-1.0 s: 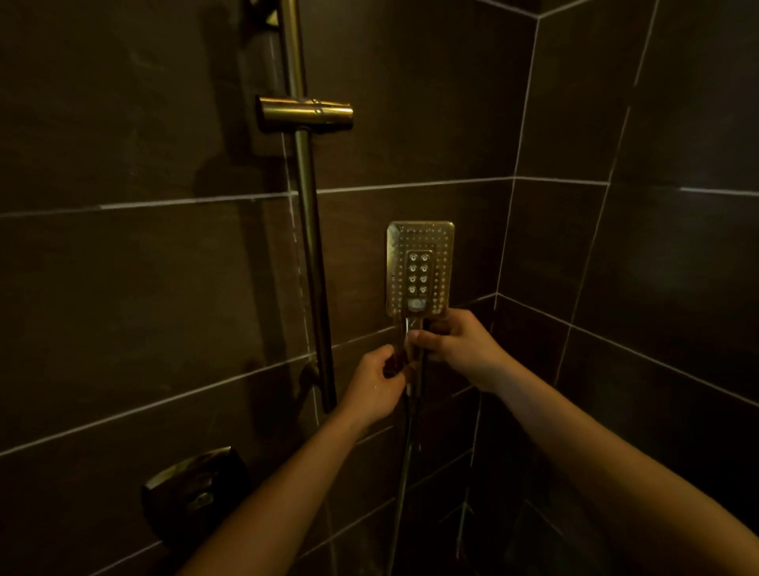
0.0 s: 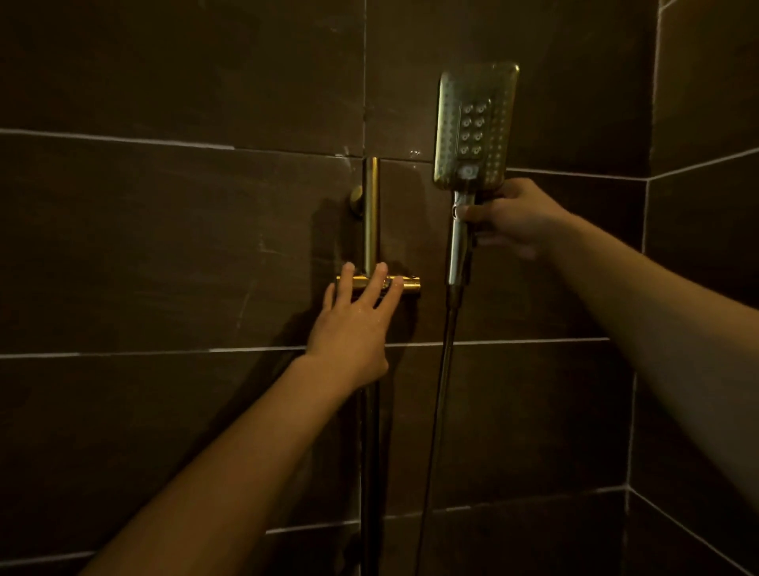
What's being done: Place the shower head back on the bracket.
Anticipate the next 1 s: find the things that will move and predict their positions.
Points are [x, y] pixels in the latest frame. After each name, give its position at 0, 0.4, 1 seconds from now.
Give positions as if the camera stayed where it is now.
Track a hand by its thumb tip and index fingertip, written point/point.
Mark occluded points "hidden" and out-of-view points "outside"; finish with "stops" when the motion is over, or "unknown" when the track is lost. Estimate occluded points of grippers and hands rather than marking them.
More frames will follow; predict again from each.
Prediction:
rectangular chrome shower head: [472, 145] [428, 121] [410, 129]
right hand: [459, 214]/[460, 203] [421, 191]/[419, 180] [406, 194]/[399, 185]

